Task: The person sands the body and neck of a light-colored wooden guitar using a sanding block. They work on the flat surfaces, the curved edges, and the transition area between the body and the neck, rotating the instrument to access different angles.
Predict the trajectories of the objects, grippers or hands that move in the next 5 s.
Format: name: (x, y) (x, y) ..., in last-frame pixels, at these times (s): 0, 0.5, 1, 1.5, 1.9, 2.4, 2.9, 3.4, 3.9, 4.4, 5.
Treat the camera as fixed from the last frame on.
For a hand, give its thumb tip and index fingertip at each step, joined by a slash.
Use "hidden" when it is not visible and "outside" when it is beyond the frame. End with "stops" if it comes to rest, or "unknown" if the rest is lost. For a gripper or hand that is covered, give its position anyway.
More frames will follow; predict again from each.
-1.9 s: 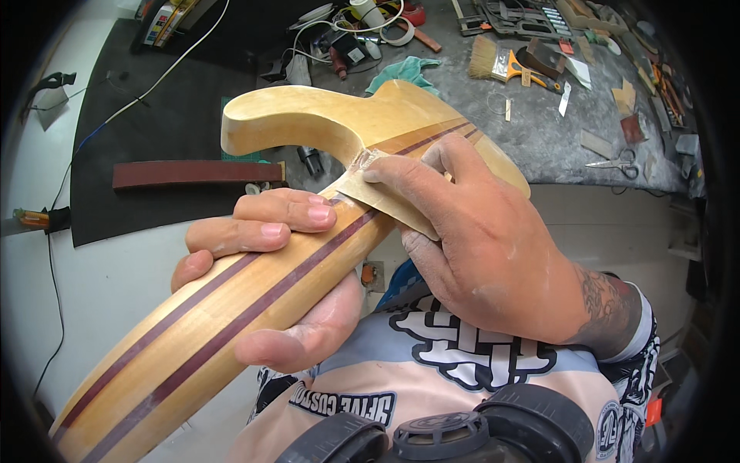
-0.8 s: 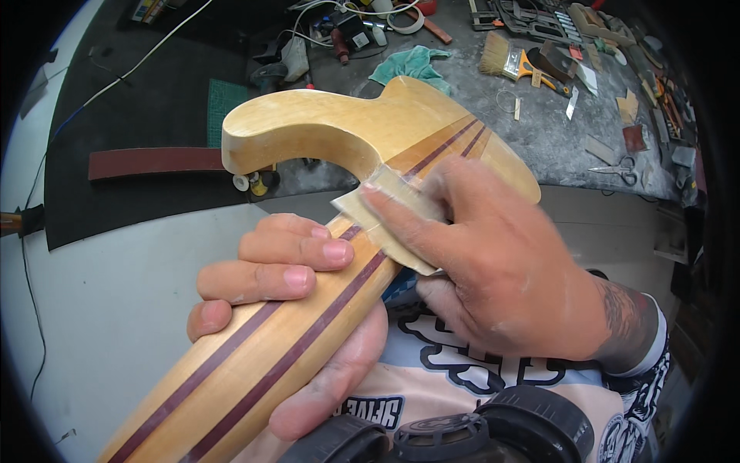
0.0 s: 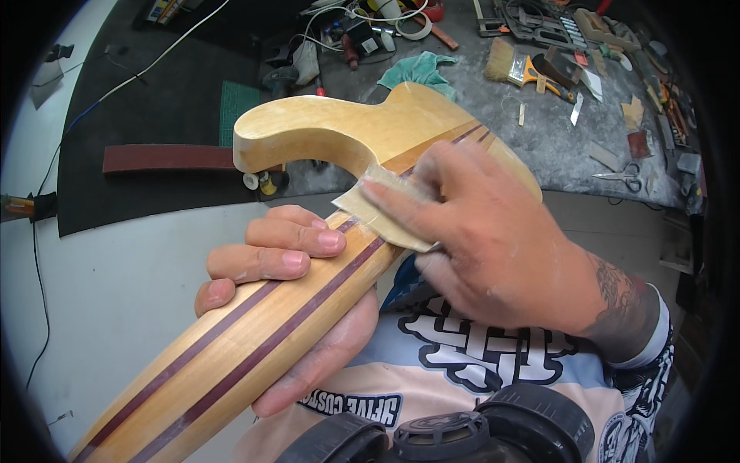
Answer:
light wooden guitar with purple stripes: (358, 237) (358, 242) (356, 254) (358, 246) (357, 235) (357, 246) (366, 226) (359, 243) (351, 225) (412, 150) (506, 199)
folded beige sandpaper: (382, 214) (379, 216) (366, 229) (382, 213) (388, 199) (381, 221) (402, 189) (388, 212) (427, 142) (536, 130) (465, 172)
left hand: (260, 419)/(209, 284) (262, 421)/(214, 287) (262, 421)/(213, 290) (263, 424)/(209, 293) (262, 424)/(204, 291) (261, 423)/(209, 288) (260, 425)/(218, 277) (262, 423)/(224, 280) (304, 398)/(218, 299) (369, 293)/(206, 237) (462, 355)/(363, 412)
right hand: (435, 254)/(373, 188) (436, 249)/(369, 191) (419, 275)/(355, 209) (435, 242)/(378, 184) (443, 231)/(385, 173) (429, 238)/(370, 192) (457, 200)/(389, 147) (431, 225)/(373, 189) (498, 135)/(405, 115) (564, 151)/(506, 90) (530, 216)/(490, 145)

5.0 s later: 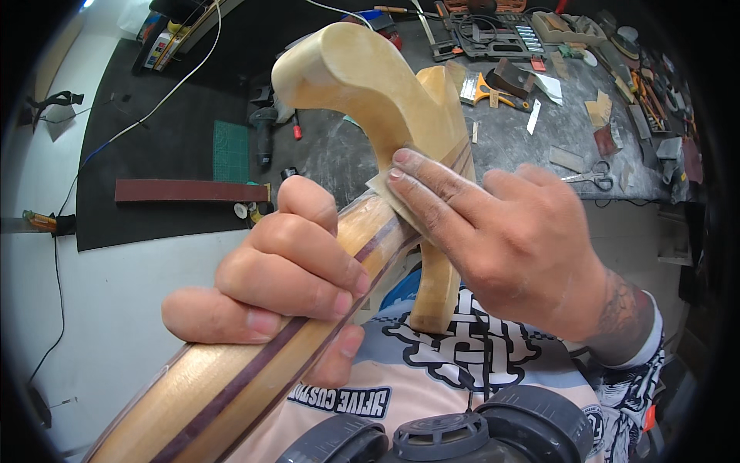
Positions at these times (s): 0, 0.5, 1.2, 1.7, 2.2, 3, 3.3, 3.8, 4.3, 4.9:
light wooden guitar with purple stripes: (379, 220) (422, 251) (454, 256) (475, 254) (476, 246) (489, 247) (476, 261) (462, 275) (497, 207) (488, 243)
folded beige sandpaper: (395, 199) (429, 244) (477, 265) (481, 261) (470, 310) (489, 281) (476, 304) (464, 286) (460, 294) (500, 268)
left hand: (377, 335)/(272, 336) (427, 349)/(339, 371) (463, 365)/(378, 408) (473, 379)/(412, 423) (474, 384)/(412, 412) (478, 379)/(428, 409) (471, 376)/(422, 408) (460, 353)/(383, 403) (462, 360)/(385, 402) (460, 374)/(425, 381)
right hand: (462, 228)/(411, 175) (500, 258)/(430, 205) (500, 278)/(464, 226) (498, 258)/(479, 220) (482, 307)/(469, 267) (498, 277)/(487, 232) (474, 300)/(463, 243) (463, 287)/(445, 235) (458, 290)/(445, 237) (489, 257)/(475, 218)

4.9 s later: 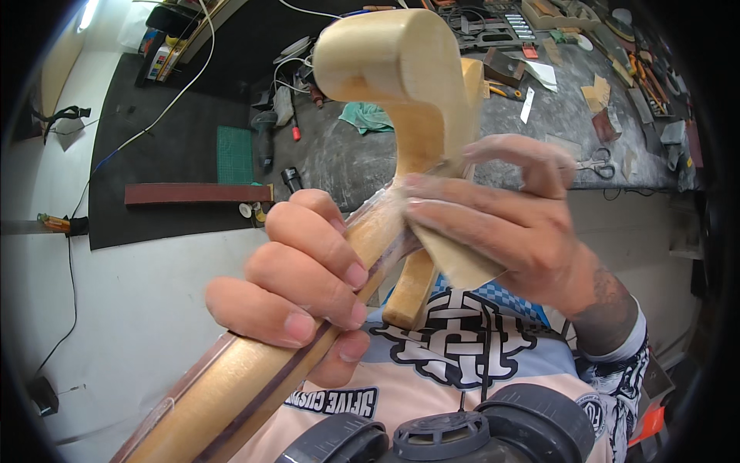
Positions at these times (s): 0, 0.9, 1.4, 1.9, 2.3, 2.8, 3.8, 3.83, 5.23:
light wooden guitar with purple stripes: (387, 220) (391, 229) (434, 204) (435, 195) (414, 195) (393, 214) (386, 209) (392, 210) (381, 199)
folded beige sandpaper: (453, 255) (463, 273) (544, 235) (548, 223) (490, 255) (457, 255) (446, 253) (459, 248) (440, 241)
left hand: (377, 352)/(302, 338) (382, 359)/(305, 343) (403, 303)/(354, 241) (450, 251)/(400, 185) (384, 361)/(346, 187) (356, 386)/(351, 227) (349, 378)/(352, 220) (349, 377)/(351, 219) (349, 362)/(340, 201)
right hand: (446, 244)/(416, 204) (467, 251)/(445, 216) (513, 233)/(510, 182) (525, 233)/(525, 179) (488, 241)/(479, 200) (466, 240)/(439, 207) (454, 229)/(423, 203) (459, 230)/(427, 202) (451, 219)/(427, 199)

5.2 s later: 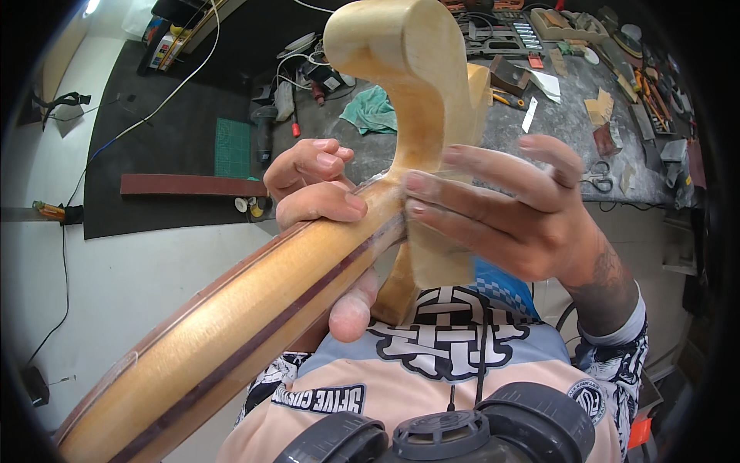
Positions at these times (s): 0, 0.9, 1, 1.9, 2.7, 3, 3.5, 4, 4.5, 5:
light wooden guitar with purple stripes: (385, 208) (385, 214) (373, 215) (324, 177) (358, 197) (366, 200) (354, 192) (357, 179) (353, 173) (335, 164)
folded beige sandpaper: (439, 250) (443, 249) (421, 253) (391, 220) (419, 235) (427, 234) (407, 230) (424, 214) (411, 205) (390, 197)
left hand: (346, 365)/(344, 208) (342, 366)/(342, 210) (340, 364)/(341, 206) (266, 300)/(297, 166) (323, 351)/(337, 186) (323, 357)/(336, 196) (309, 355)/(325, 191) (299, 345)/(313, 176) (278, 322)/(305, 158) (252, 297)/(291, 140)
right hand: (451, 229)/(429, 208) (442, 228)/(420, 211) (438, 226)/(416, 209) (400, 205)/(375, 185) (435, 203)/(405, 183) (441, 208)/(413, 187) (431, 199)/(404, 177) (431, 194)/(397, 168) (413, 192)/(384, 172) (396, 181)/(363, 156)

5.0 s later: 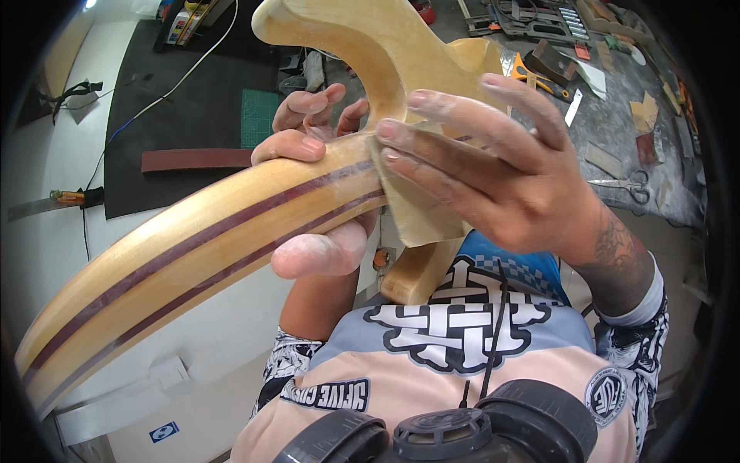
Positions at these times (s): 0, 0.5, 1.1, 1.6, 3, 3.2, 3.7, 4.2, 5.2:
light wooden guitar with purple stripes: (356, 174) (353, 169) (364, 163) (402, 149) (382, 158) (395, 159) (395, 160) (384, 169) (404, 143)
folded beige sandpaper: (416, 206) (413, 199) (433, 204) (546, 155) (441, 180) (462, 181) (465, 181) (439, 200) (465, 191)
left hand: (268, 308)/(307, 144) (266, 306)/(304, 146) (273, 298)/(307, 138) (438, 199)/(358, 116) (456, 204)/(389, 83) (458, 199)/(411, 94) (449, 198)/(389, 83) (454, 203)/(435, 102) (173, 283)/(206, 125)
right hand: (424, 187)/(390, 159) (425, 184)/(390, 151) (444, 170)/(411, 127) (522, 165)/(513, 130) (468, 180)/(428, 140) (473, 175)/(435, 140) (478, 175)/(432, 133) (454, 192)/(418, 131) (501, 177)/(476, 148)

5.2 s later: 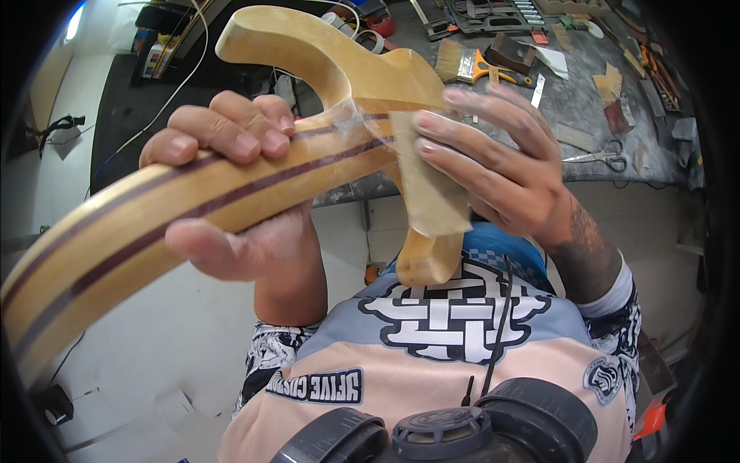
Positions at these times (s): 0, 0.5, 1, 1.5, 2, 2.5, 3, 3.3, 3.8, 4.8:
light wooden guitar with purple stripes: (353, 141) (290, 147) (329, 241) (353, 259) (378, 241) (363, 177) (359, 146) (355, 137) (354, 129) (329, 133)
folded beige sandpaper: (428, 183) (386, 151) (398, 199) (394, 211) (414, 203) (419, 169) (410, 143) (409, 137) (411, 128) (378, 135)
left hand: (160, 290)/(181, 145) (156, 187)/(193, 96) (174, 279)/(197, 190) (186, 323)/(226, 229) (222, 309)/(254, 196) (169, 245)/(208, 130) (171, 232)/(211, 112) (168, 236)/(205, 107) (174, 245)/(200, 126) (186, 220)/(203, 114)
right hand: (461, 165)/(431, 141) (412, 133)/(370, 122) (418, 176)/(374, 171) (418, 181)/(375, 181) (436, 173)/(392, 174) (428, 137)/(378, 138) (416, 113)/(364, 110) (407, 98)/(358, 101) (405, 93)/(354, 85) (381, 128)/(327, 107)

